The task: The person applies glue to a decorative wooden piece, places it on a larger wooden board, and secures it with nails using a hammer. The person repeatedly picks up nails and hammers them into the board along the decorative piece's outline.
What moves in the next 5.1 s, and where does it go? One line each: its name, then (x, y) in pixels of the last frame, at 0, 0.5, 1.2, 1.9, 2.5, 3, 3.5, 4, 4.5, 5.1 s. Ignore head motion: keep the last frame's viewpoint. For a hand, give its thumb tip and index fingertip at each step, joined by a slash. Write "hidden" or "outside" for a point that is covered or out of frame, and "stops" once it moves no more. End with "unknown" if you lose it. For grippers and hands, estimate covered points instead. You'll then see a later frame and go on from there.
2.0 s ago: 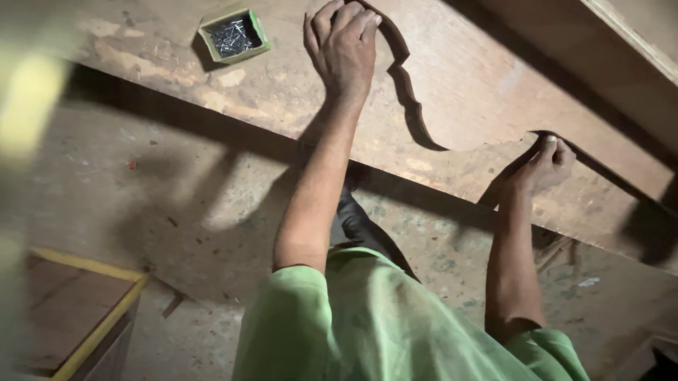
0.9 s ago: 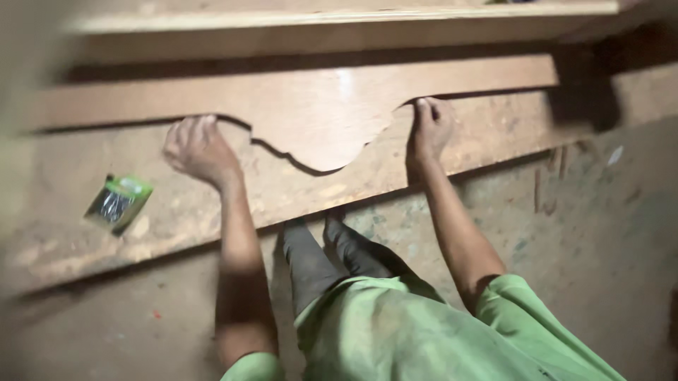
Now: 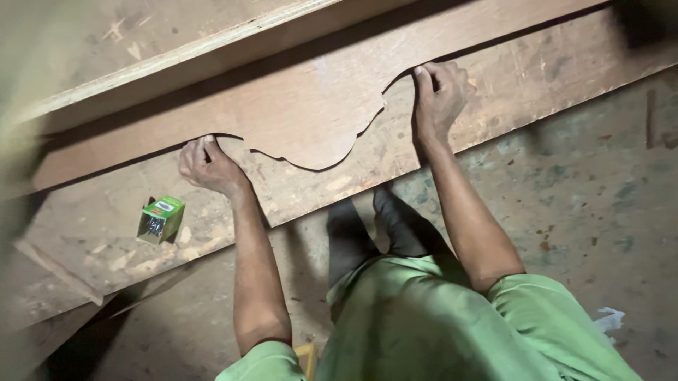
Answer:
decorative curved wooden panel: (307, 108) (306, 106) (311, 87) (282, 83) (291, 86) (289, 83) (285, 77) (291, 84) (268, 107) (262, 107)
left hand: (209, 137)/(207, 138) (207, 132)/(205, 133) (209, 131)/(208, 131) (184, 140)/(180, 139) (186, 137)/(184, 137) (186, 132)/(184, 133) (175, 133)/(175, 133) (199, 130)/(196, 130) (161, 132)/(159, 133) (161, 136)/(158, 135)
right hand: (420, 70)/(422, 70) (419, 66)/(421, 69) (419, 47)/(420, 49) (412, 40)/(408, 44) (409, 39)/(410, 41) (412, 38)/(412, 41) (416, 38)/(414, 41) (402, 49)/(400, 55) (371, 71)/(375, 73) (370, 71)/(373, 74)

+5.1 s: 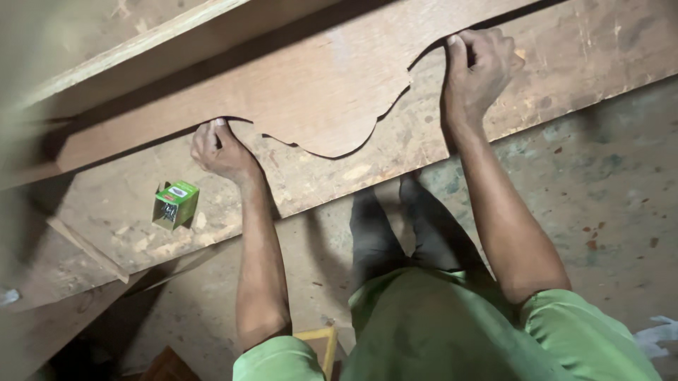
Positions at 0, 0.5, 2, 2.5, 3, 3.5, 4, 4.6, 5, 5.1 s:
decorative curved wooden panel: (323, 87) (326, 86) (322, 88) (323, 86) (322, 82) (322, 78) (333, 76) (334, 63) stops
right hand: (452, 39)/(455, 42) (458, 42)/(460, 46) (451, 41)/(455, 44) (451, 43)/(453, 46) (449, 30)/(453, 35) (454, 28)/(455, 32) (454, 27)/(451, 30) (472, 4)/(473, 8) outside/(469, 4) outside/(470, 2)

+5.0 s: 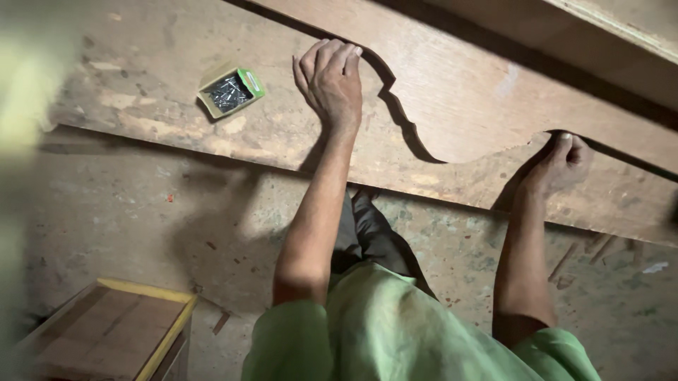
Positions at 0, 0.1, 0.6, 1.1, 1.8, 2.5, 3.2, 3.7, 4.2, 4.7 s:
decorative curved wooden panel: (476, 93) (474, 93) (474, 93) (474, 98) (461, 95) (461, 98) (458, 87) (473, 87) (484, 76) (475, 65)
left hand: (356, 52)/(353, 49) (355, 53)/(352, 50) (354, 54)/(351, 49) (357, 62)/(349, 57) (351, 42)/(344, 43) (356, 39)/(348, 38) (352, 34)/(343, 32) (364, 35)/(359, 36) (369, 31)/(363, 28) (362, 17)/(358, 13)
right hand: (566, 135)/(564, 138) (567, 135)/(565, 138) (561, 134)/(559, 134) (558, 138)/(555, 139) (559, 142)/(558, 143) (555, 144)/(553, 145) (557, 129)/(556, 133) (562, 127)/(560, 129) (567, 118)/(567, 120) (559, 117)/(555, 118)

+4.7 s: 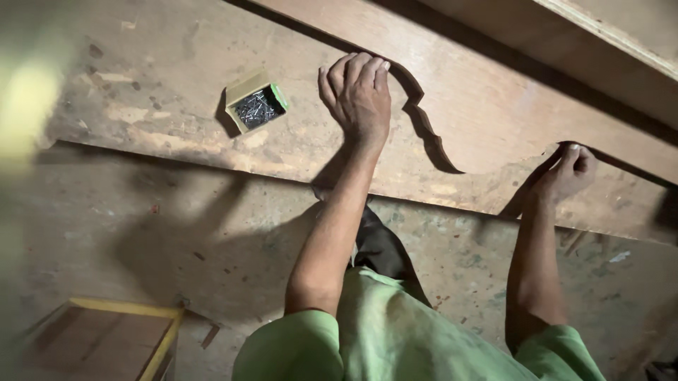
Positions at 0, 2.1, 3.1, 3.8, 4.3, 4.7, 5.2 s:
decorative curved wooden panel: (496, 104) (427, 96) (405, 122) (402, 117) (409, 114) (383, 119) (379, 121)
hammer with wooden handle: hidden hidden hidden hidden (418, 97) (392, 82) (391, 83)
left hand: (384, 66)/(379, 61) (359, 95)/(363, 89) (310, 112)/(309, 107) (321, 114)/(321, 103) (345, 106)/(328, 97) (337, 112)/(334, 102) (336, 111)/(334, 105)
right hand: (577, 146)/(574, 148) outside outside (581, 269)/(588, 267) (422, 115)/(390, 85) (359, 87)/(361, 62) (371, 82)/(351, 73)

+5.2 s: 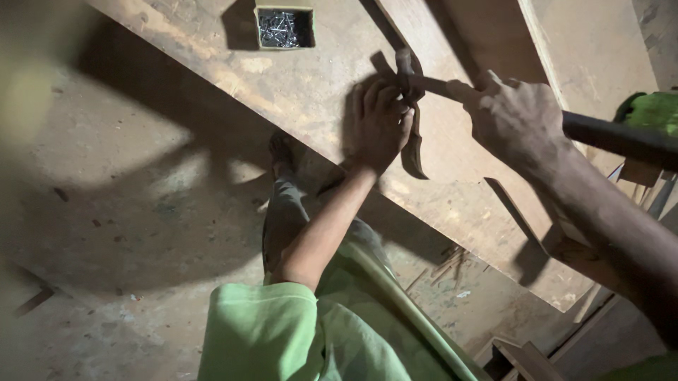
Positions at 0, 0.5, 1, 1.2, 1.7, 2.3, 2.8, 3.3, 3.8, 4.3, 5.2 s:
decorative curved wooden panel: (456, 135) (444, 141) (415, 116) (404, 119) (391, 125) (385, 126) (387, 115) (393, 117) (414, 115) (432, 118) (435, 127)
hammer with wooden handle: (493, 106) (493, 167) (456, 240) (461, 237) (477, 248) (466, 234) (466, 234) (466, 234) (466, 234) (474, 222) (460, 211)
left hand: (410, 109)/(405, 102) (392, 125)/(405, 99) (389, 110)/(393, 97) (382, 114)/(385, 105) (372, 127)/(376, 117) (352, 112)/(365, 80) (357, 108)/(365, 86) (377, 122)/(380, 100) (383, 116)/(396, 93) (380, 112)/(389, 81) (389, 108)/(390, 90)
right hand: (486, 98)/(454, 79) (496, 188)/(509, 167) (451, 258)/(465, 248) (461, 247)/(471, 236) (442, 218)/(455, 207) (422, 206)/(437, 196) (427, 203)/(445, 191) (429, 196)/(445, 182) (438, 188)/(451, 173) (454, 216)/(466, 198) (448, 219)/(463, 204)

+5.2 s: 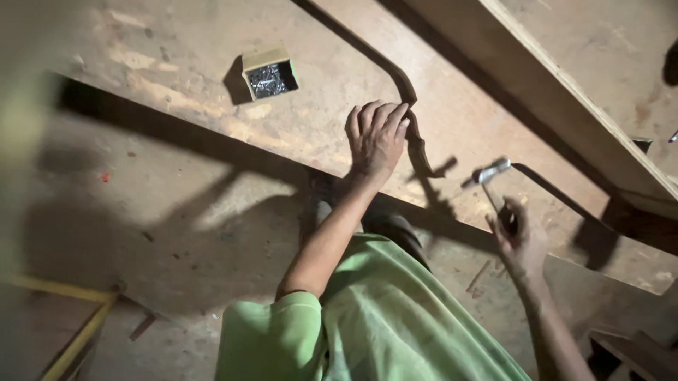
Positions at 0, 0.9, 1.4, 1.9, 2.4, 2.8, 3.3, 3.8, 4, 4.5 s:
decorative curved wooden panel: (472, 123) (455, 136) stops
hammer with wooden handle: (501, 210) (524, 242) (534, 239) (525, 239) (504, 274) (441, 245) (430, 236) (450, 225) (465, 220) (483, 175)
small nail: hidden hidden hidden hidden hidden (403, 127) (423, 94) stops
left hand: (405, 119)/(403, 103) (309, 138)/(308, 125) (291, 121)/(294, 116) (282, 120)/(287, 116) (308, 141)/(307, 132) (398, 133)/(407, 121) (425, 92)/(425, 91) stops
right hand: (491, 218)/(507, 201) (512, 246)/(521, 234) (518, 237)/(528, 227) (512, 237)/(522, 229) (490, 272)/(499, 264) (429, 256)/(438, 238) (418, 252)/(424, 237) (431, 250)/(432, 243) (443, 243)/(445, 232) (458, 210)/(479, 191)

